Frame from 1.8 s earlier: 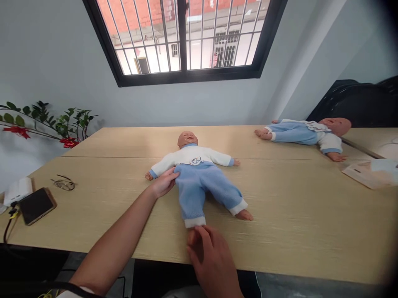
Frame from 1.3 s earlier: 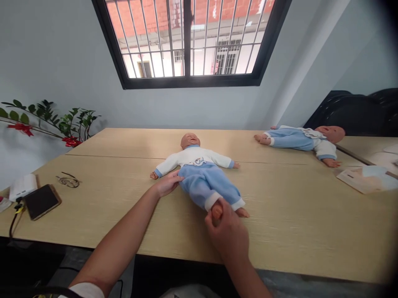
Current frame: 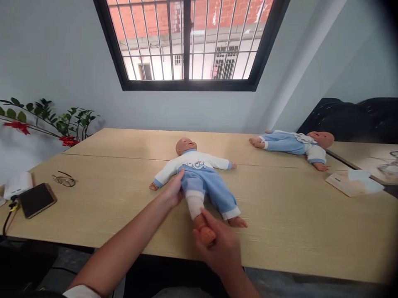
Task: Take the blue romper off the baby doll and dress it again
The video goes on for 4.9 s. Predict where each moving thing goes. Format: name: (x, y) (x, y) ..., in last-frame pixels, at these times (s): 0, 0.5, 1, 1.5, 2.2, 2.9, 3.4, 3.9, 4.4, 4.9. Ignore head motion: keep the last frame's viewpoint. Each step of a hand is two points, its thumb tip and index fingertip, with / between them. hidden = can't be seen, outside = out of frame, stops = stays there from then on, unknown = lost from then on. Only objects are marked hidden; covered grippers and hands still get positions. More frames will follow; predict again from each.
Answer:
baby doll in white top: (195, 169) (182, 168) (178, 168) (177, 167) (180, 167) (179, 168) (183, 172) (195, 174) stops
blue fleece romper: (203, 183) (181, 179) (175, 177) (173, 177) (180, 176) (176, 176) (182, 182) (202, 185) stops
left hand: (189, 170)/(193, 171) (170, 177)/(170, 171) (183, 227)/(174, 230) (160, 217)/(156, 211) (134, 196)/(133, 188) (120, 184)/(122, 182) (182, 239)/(179, 233) (189, 190)/(191, 187) (180, 177)/(182, 176) (184, 175)/(187, 168)
right hand: (199, 227)/(201, 208) (202, 207)/(197, 203) (185, 191)/(184, 182) (192, 176)/(192, 180) (199, 171)/(200, 169) (191, 177)/(198, 179) (204, 173)/(210, 170) (217, 192)/(216, 181) (202, 173)/(197, 169) (205, 170)/(201, 171)

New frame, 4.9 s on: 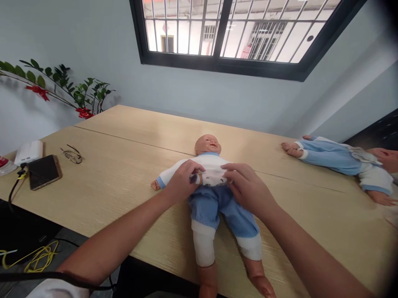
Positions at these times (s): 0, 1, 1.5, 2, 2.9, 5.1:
baby doll in white top: (212, 178) (204, 175) (203, 175) (203, 172) (201, 169) (210, 168)
blue fleece romper: (219, 201) (212, 199) (211, 198) (209, 192) (205, 183) (217, 195)
left hand: (198, 179)/(203, 171) (195, 172)/(193, 173) (185, 171)/(187, 169) (188, 173)/(190, 172) (189, 173)/(194, 172) (192, 162)/(187, 165)
right hand: (228, 180)/(221, 180) (202, 170)/(202, 167) (197, 165)/(194, 163) (204, 171)/(202, 166) (207, 176)/(205, 173) (205, 152)/(204, 137)

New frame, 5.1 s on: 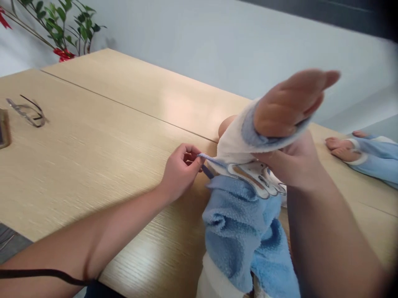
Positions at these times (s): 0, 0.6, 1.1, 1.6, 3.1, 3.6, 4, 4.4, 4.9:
baby doll in white top: (244, 175) (244, 178) (247, 178) (247, 177) (247, 179) (246, 181) (247, 195) (244, 197) (221, 190)
blue fleece romper: (246, 222) (250, 230) (248, 229) (247, 230) (248, 235) (247, 242) (254, 254) (247, 253) (216, 242)
left hand: (207, 155)/(198, 156) (215, 176)/(221, 168) (215, 172)/(223, 171) (210, 184)/(213, 171) (200, 168)/(196, 170) (199, 175)/(196, 183) (209, 193)/(201, 207) (200, 179)/(185, 194) (182, 162)/(177, 159)
right hand: (247, 146)/(247, 113) (232, 147)/(239, 108) (236, 142)/(238, 111) (249, 133)/(260, 76) (259, 146)/(264, 89) unknown

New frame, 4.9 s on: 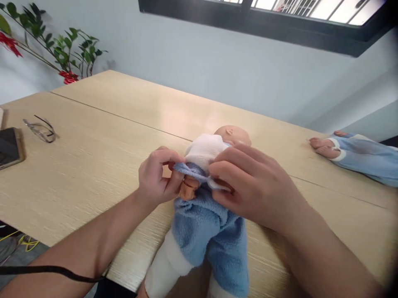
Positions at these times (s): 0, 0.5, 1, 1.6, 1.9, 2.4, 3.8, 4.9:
baby doll in white top: (215, 182) (216, 181) (216, 188) (206, 186) (203, 182) (199, 184) (204, 179) (208, 197)
blue fleece romper: (213, 222) (211, 220) (211, 227) (202, 220) (203, 213) (199, 219) (198, 205) (202, 232)
left hand: (183, 164)/(179, 161) (184, 160)/(188, 155) (188, 161)/(186, 159) (192, 174)/(175, 184) (184, 183)/(162, 192) (156, 176)/(149, 185) (152, 162)/(150, 160) (156, 297)/(163, 297)
right hand: (217, 177)/(212, 179) (217, 156)/(214, 170) (191, 154)/(213, 173) (171, 152)/(188, 159) (181, 133)/(194, 139) (195, 143)/(208, 147) (182, 269)/(175, 266) outside

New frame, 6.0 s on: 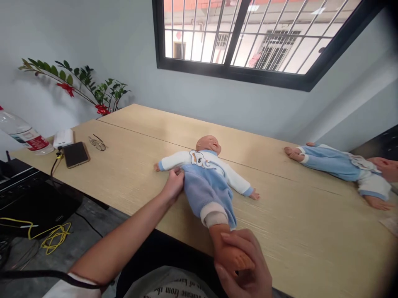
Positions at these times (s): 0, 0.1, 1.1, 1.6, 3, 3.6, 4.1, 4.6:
baby doll in white top: (206, 171) (206, 172) (212, 168) (213, 167) (215, 161) (216, 163) (219, 162) (219, 160)
blue fleece romper: (206, 191) (207, 191) (208, 182) (210, 182) (212, 178) (211, 183) (209, 185) (204, 184)
right hand: (222, 256)/(224, 236) (207, 262)/(207, 241) (250, 191)/(247, 182) (257, 182)/(262, 171) (234, 151)/(231, 157) (237, 153)/(237, 162) (241, 154)/(240, 161) (236, 155)/(233, 162)

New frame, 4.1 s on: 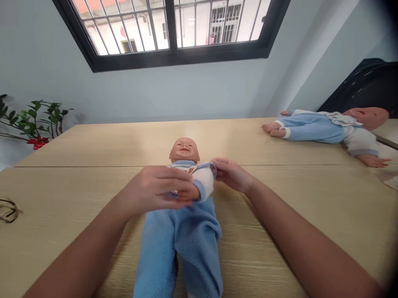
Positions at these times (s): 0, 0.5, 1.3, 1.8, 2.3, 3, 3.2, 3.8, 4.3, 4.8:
baby doll in white top: (183, 189) (180, 188) (177, 186) (177, 184) (179, 195) (180, 200) (180, 197) (181, 201) (179, 204) (177, 210)
blue fleece romper: (179, 228) (172, 227) (169, 222) (173, 217) (173, 226) (175, 222) (176, 221) (178, 226) (178, 228) (174, 240)
left hand: (187, 198)/(192, 188) (163, 165)/(162, 152) (161, 152)/(158, 140) (161, 153)/(157, 141) (196, 180)/(190, 171) (221, 235)/(240, 237) (194, 271)/(220, 281) outside outside outside
right hand: (213, 162)/(215, 170) (206, 164)/(207, 173) (200, 168)/(209, 182) (200, 172)/(206, 178) outside (198, 296)/(204, 294) outside/(204, 297) outside outside outside

